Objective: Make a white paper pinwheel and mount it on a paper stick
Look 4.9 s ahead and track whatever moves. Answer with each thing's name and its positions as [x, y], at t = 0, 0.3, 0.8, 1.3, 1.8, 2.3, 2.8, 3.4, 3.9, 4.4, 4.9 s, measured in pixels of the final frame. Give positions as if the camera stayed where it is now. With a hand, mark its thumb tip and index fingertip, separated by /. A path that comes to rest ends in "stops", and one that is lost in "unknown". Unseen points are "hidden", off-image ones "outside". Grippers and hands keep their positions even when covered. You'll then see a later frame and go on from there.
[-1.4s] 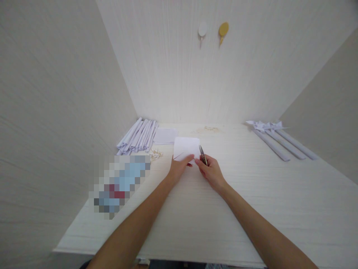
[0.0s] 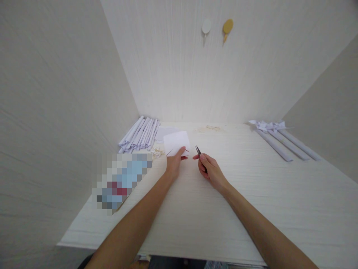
white paper square: [177, 143] [177, 143] [179, 143] [179, 144] [178, 144] [178, 144] [177, 143] [188, 146] [191, 145] [195, 151] [186, 146]
small metal thread snips: [200, 156] [196, 158] [197, 158] [197, 158] [197, 158] [197, 158] [196, 158] [205, 156] [213, 154] [221, 154] [205, 156]
left hand: [186, 147]/[183, 146] [186, 147]/[183, 144] [187, 148]/[186, 147] [187, 148]/[187, 147] [187, 148]/[186, 146] [188, 148]/[186, 146] [185, 147]/[184, 145] [195, 152]/[192, 149] [188, 147]/[187, 147] [201, 158]/[199, 151] [193, 151]/[190, 147]
right hand: [199, 154]/[194, 160] [195, 157]/[191, 163] [195, 158]/[192, 164] [195, 158]/[194, 164] [195, 159]/[194, 164] [195, 159]/[194, 164] [195, 158]/[193, 164] [194, 158]/[198, 162] [201, 155]/[205, 159] [209, 151]/[214, 156] [194, 161]/[197, 162]

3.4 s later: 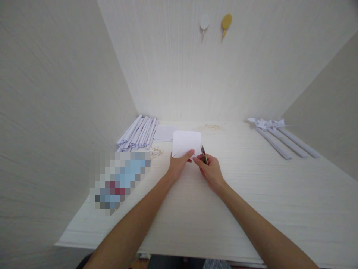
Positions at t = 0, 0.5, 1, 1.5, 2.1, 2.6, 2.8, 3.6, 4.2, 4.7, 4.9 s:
white paper square: [187, 144] [190, 143] [193, 149] [185, 144] [185, 144] [185, 145] [184, 144] [186, 144] stops
small metal thread snips: [204, 155] [212, 152] [220, 152] [204, 154] [203, 154] [201, 155] [200, 155] [204, 154] stops
left hand: [194, 150]/[190, 147] [187, 146]/[186, 146] [200, 156]/[197, 150] [192, 149]/[189, 146] [192, 149]/[189, 153] [192, 149]/[188, 155] [190, 148]/[187, 152] [192, 149]/[188, 152] [194, 150]/[190, 151] stops
right hand: [193, 157]/[196, 160] [199, 154]/[204, 157] [208, 150]/[212, 155] [193, 159]/[196, 161] [195, 158]/[196, 161] [193, 159]/[194, 163] [193, 160]/[194, 164] [193, 158]/[194, 160] [194, 156]/[196, 160] stops

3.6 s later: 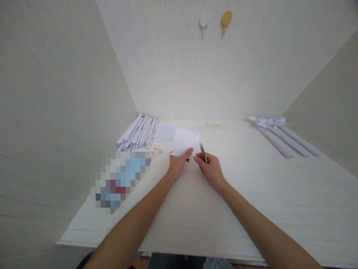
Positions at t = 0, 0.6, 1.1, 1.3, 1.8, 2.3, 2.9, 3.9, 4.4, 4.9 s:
white paper square: [186, 143] [187, 143] [187, 143] [187, 144] [187, 143] [187, 144] [187, 143] [177, 142] stops
small metal thread snips: [204, 153] [204, 152] [204, 152] [204, 153] [204, 152] [204, 152] [204, 151] [194, 158] stops
left hand: [192, 148]/[188, 151] [194, 149]/[190, 150] [195, 150]/[191, 151] [195, 150]/[191, 150] [195, 150]/[191, 153] [195, 150]/[191, 151] [193, 149]/[190, 152] [186, 144]/[185, 144] stops

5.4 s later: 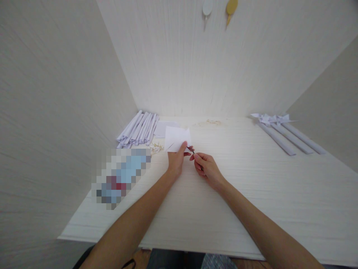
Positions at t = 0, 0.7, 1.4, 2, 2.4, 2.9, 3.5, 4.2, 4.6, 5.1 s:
white paper square: [178, 140] [178, 139] [176, 139] [188, 140] [189, 140] [195, 143] [189, 141] [178, 137] [186, 140] [182, 138]
small metal thread snips: [195, 155] [195, 155] [194, 154] [204, 149] [206, 150] [218, 147] [205, 152] stops
left hand: [187, 141]/[186, 141] [188, 141]/[186, 141] [186, 141]/[184, 140] [196, 147]/[192, 144] [197, 147]/[191, 149] [194, 146]/[192, 148] [195, 146]/[191, 146] [185, 141]/[181, 139] [193, 144]/[189, 142] [190, 143]/[185, 138]
right hand: [192, 154]/[192, 159] [192, 154]/[192, 160] [192, 154]/[192, 160] [194, 152]/[200, 155] [193, 154]/[200, 156] [206, 148]/[210, 151] [192, 155]/[199, 161] [194, 156]/[194, 159] stops

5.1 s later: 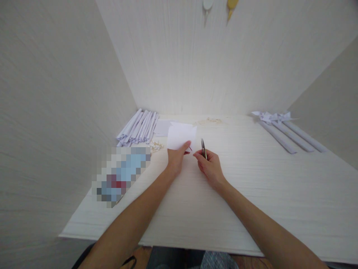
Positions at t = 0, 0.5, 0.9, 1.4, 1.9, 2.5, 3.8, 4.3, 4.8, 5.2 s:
white paper square: [182, 137] [185, 138] [187, 139] [189, 140] [189, 139] [189, 140] [177, 136] stops
small metal thread snips: [204, 149] [204, 150] [205, 150] [206, 149] [206, 149] [205, 149] [195, 153] stops
left hand: [190, 142]/[185, 136] [193, 143]/[188, 138] [195, 145]/[190, 139] [197, 146]/[193, 141] [197, 147]/[194, 142] [197, 146]/[194, 144] [185, 139]/[185, 138] stops

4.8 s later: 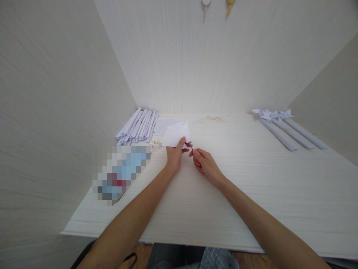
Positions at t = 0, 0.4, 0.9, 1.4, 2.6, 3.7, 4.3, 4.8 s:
white paper square: [177, 134] [177, 135] [177, 135] [176, 134] [198, 143] [184, 133] [189, 135] [191, 136]
small metal thread snips: [194, 151] [194, 150] [194, 151] [193, 151] [224, 145] [203, 149] [206, 148] [207, 147]
left hand: [186, 137]/[185, 138] [186, 137]/[186, 138] [187, 138]/[185, 138] [185, 137]/[183, 136] [202, 149]/[199, 148] [190, 139]/[187, 141] [194, 141]/[190, 143] [195, 142]/[191, 144]
right hand: [192, 149]/[190, 156] [193, 150]/[191, 157] [192, 150]/[192, 157] [192, 150]/[191, 156] [211, 141]/[216, 147] [194, 151]/[194, 156] [194, 150]/[195, 152] [195, 148]/[197, 152]

